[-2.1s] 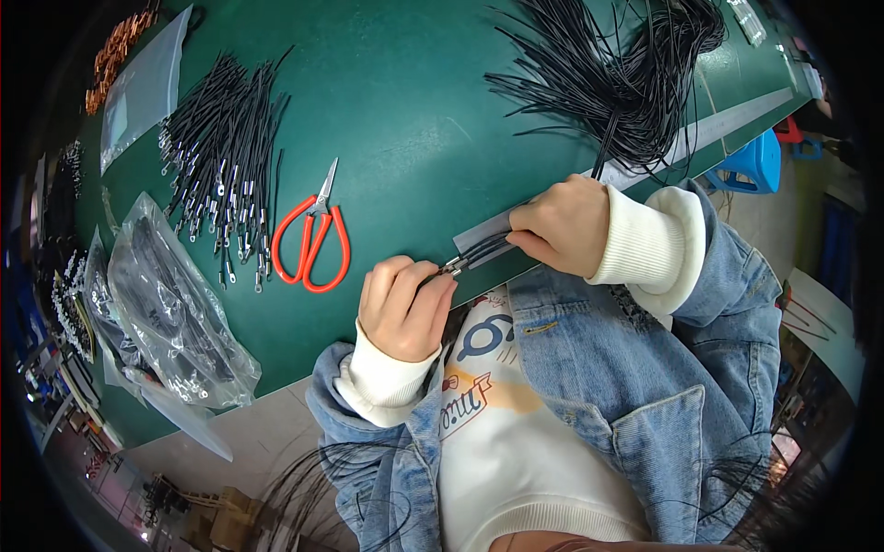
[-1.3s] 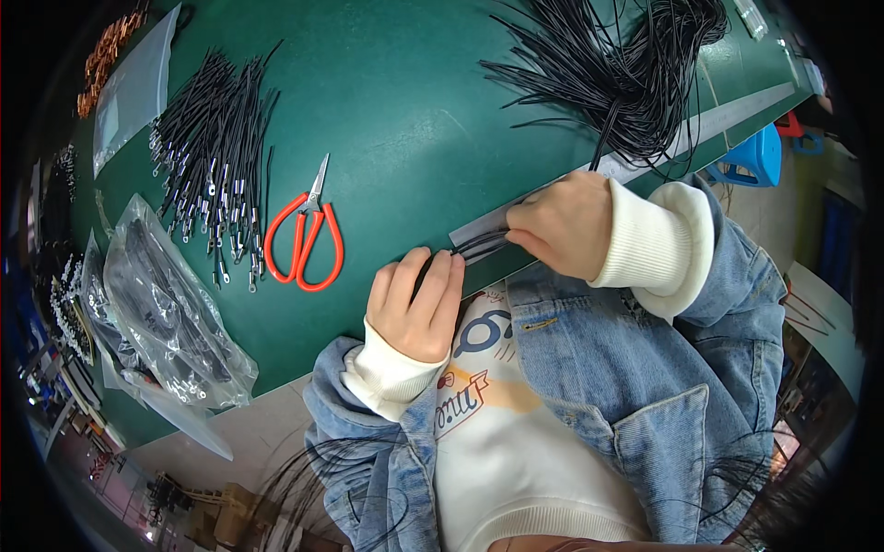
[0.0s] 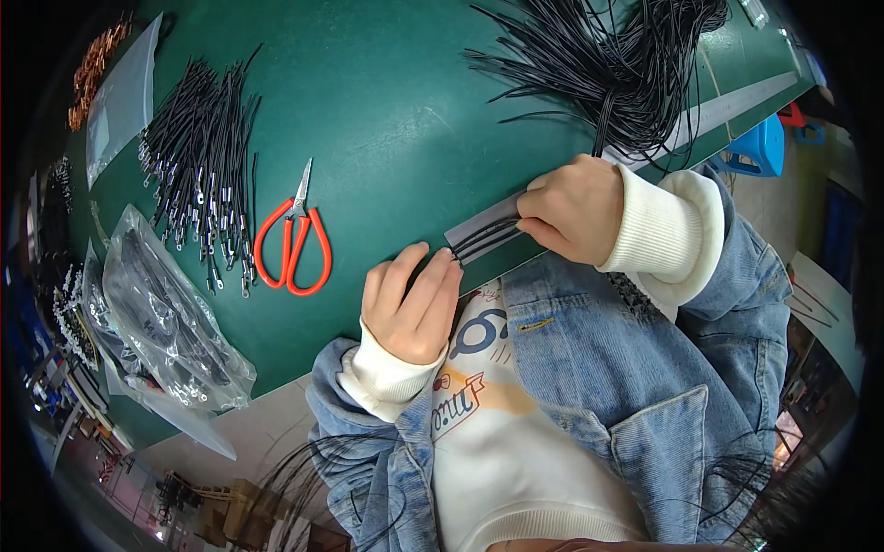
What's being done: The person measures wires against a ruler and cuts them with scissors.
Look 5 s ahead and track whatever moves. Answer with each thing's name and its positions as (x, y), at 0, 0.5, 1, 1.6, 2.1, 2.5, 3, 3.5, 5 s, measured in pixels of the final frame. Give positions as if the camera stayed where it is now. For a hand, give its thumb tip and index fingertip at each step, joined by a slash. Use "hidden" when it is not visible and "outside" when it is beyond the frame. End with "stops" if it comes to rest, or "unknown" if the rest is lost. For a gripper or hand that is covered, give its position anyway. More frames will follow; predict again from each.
small bunch of black wires with ring terminals: (486, 237) (489, 236) (500, 236) (507, 230) stops
right hand: (532, 226)/(543, 219) (535, 228)/(549, 221) (551, 224)/(561, 211) (560, 210)/(570, 202) (594, 201)/(612, 204) (592, 202)/(602, 200) (587, 201)/(602, 201) (585, 199)/(598, 195) (587, 192)/(598, 195)

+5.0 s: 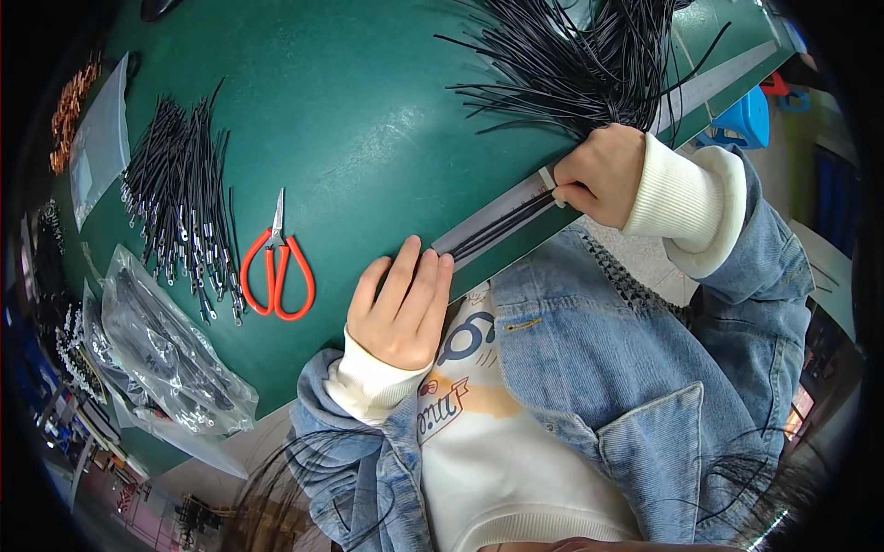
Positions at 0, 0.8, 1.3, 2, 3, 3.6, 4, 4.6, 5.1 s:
right hand: (566, 188)/(578, 189) (567, 185)/(579, 189) (564, 186)/(577, 188) (563, 190)/(579, 190) (566, 209)/(577, 201) (563, 197)/(571, 192) (566, 197)/(577, 193) (562, 198)/(577, 195) (560, 191)/(573, 190)

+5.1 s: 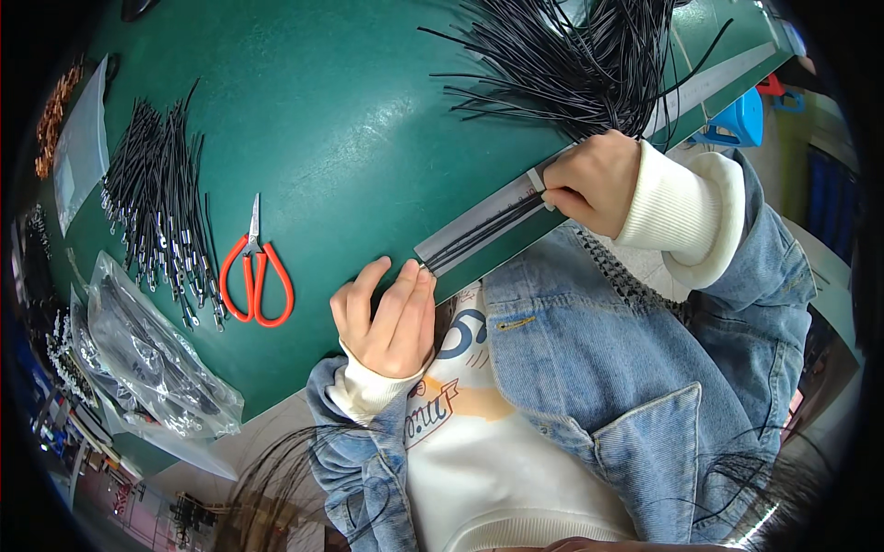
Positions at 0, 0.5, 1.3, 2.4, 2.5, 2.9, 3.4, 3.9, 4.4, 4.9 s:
red-handled scissors: (254, 265) (254, 265) (254, 265) (301, 328) (395, 325) (487, 244) (491, 242) (484, 238) (466, 248) (356, 246)
small bunch of black wires with ring terminals: (477, 237) (479, 235) (474, 233) (349, 153) (337, 153) (340, 177) (343, 183) (344, 181) (334, 170) (308, 133)
left hand: (418, 283)/(422, 277) (425, 280)/(428, 271) (419, 280)/(421, 272) (346, 298)/(328, 284) (408, 303)/(407, 275) (481, 271)/(461, 215) (479, 266)/(471, 216) (472, 256)/(466, 217) (475, 242)/(477, 232) (381, 235)/(361, 195)
right hand: (554, 194)/(568, 193) (559, 188)/(567, 188) (561, 193)/(573, 198) (505, 146)/(514, 169) (498, 149)/(509, 171) (509, 168)/(505, 182) (516, 171)/(511, 185) (503, 169)/(504, 183) (478, 171)/(488, 186) (484, 186)/(491, 195)

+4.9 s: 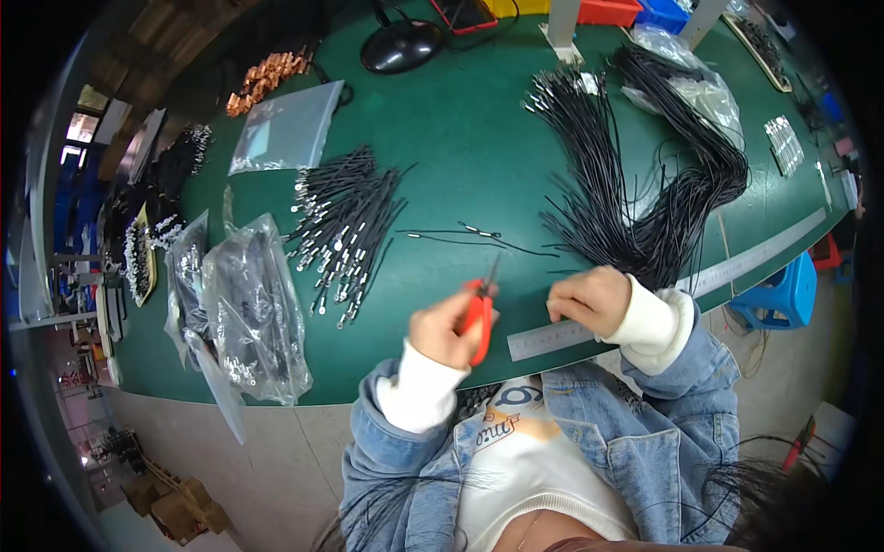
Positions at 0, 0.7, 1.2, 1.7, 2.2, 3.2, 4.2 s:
red-handled scissors: (481, 310) (402, 241) (354, 305) (400, 255) (397, 265) stops
small bunch of black wires with ring terminals: (472, 239) (423, 261) (387, 278) hidden hidden hidden hidden
large bundle of long black wires: (604, 193) (604, 193) (604, 193) (604, 193) (606, 177) (605, 162) (631, 204)
left hand: (488, 316)/(487, 288) (399, 247)/(392, 246) (369, 293)/(365, 287) (406, 261)/(396, 238) (398, 279)/(388, 266) (538, 294)/(546, 283) (555, 304)/(573, 270)
right hand: (557, 306)/(558, 314) (573, 308)/(574, 314) (570, 301)/(574, 306) (587, 308)/(589, 312) (594, 134)/(624, 131) (557, 128)/(563, 129) (546, 246)/(544, 215)

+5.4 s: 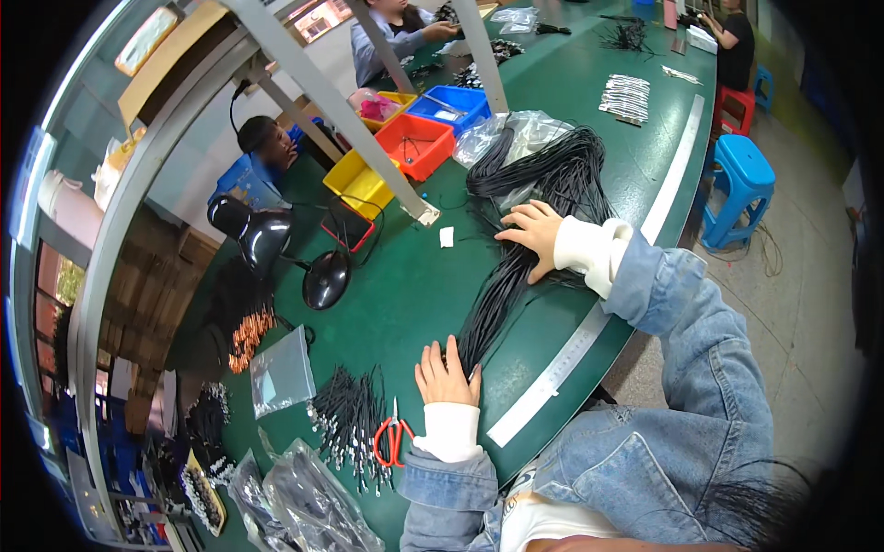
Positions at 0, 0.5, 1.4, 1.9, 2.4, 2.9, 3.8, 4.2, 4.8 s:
large bundle of long black wires: (508, 283) (502, 282) (488, 313) stops
small bunch of black wires with ring terminals: hidden hidden (529, 402) (519, 403) (531, 411) (522, 421) (514, 436) stops
left hand: (476, 367)/(446, 337) (457, 464)/(433, 443) (543, 411)/(519, 397) (507, 427)/(506, 424) (511, 431)/(512, 423) (506, 451)/(492, 437) (498, 453)/(493, 441) stops
right hand: (528, 279)/(496, 238) (495, 316)/(482, 310) (523, 389)/(521, 380) (541, 388)/(537, 382) (558, 391)/(554, 386) (539, 415)/(549, 412) (536, 426)/(539, 424) (534, 425)/(548, 412) (529, 423)/(544, 417)

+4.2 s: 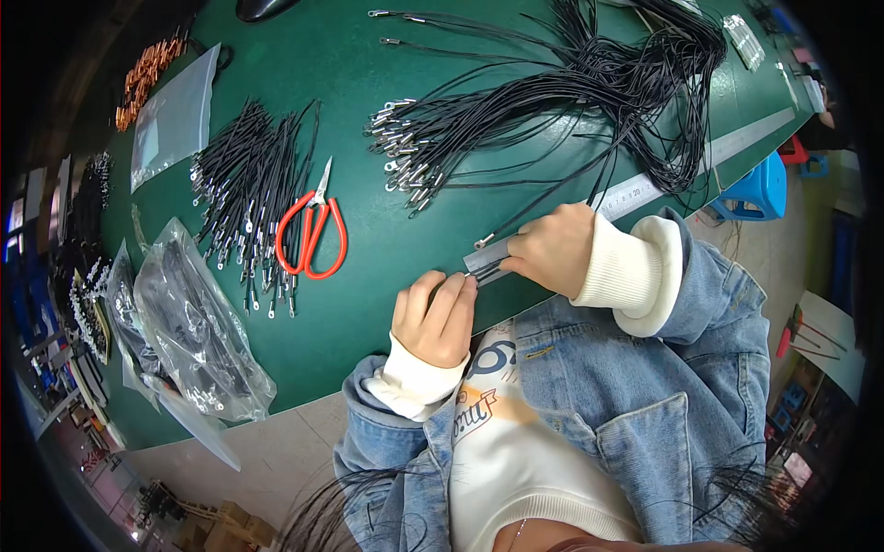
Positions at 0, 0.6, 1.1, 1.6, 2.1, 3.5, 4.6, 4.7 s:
small bunch of black wires with ring terminals: (490, 270) (490, 273) (496, 268) (499, 268) (501, 267) (524, 258) stops
right hand: (514, 269)/(536, 259) (514, 265)/(532, 263) (522, 260)/(542, 261) (527, 253)/(536, 253) (525, 256)/(537, 252) (586, 237)/(597, 242) (592, 232)/(597, 236) (593, 232)/(597, 236)

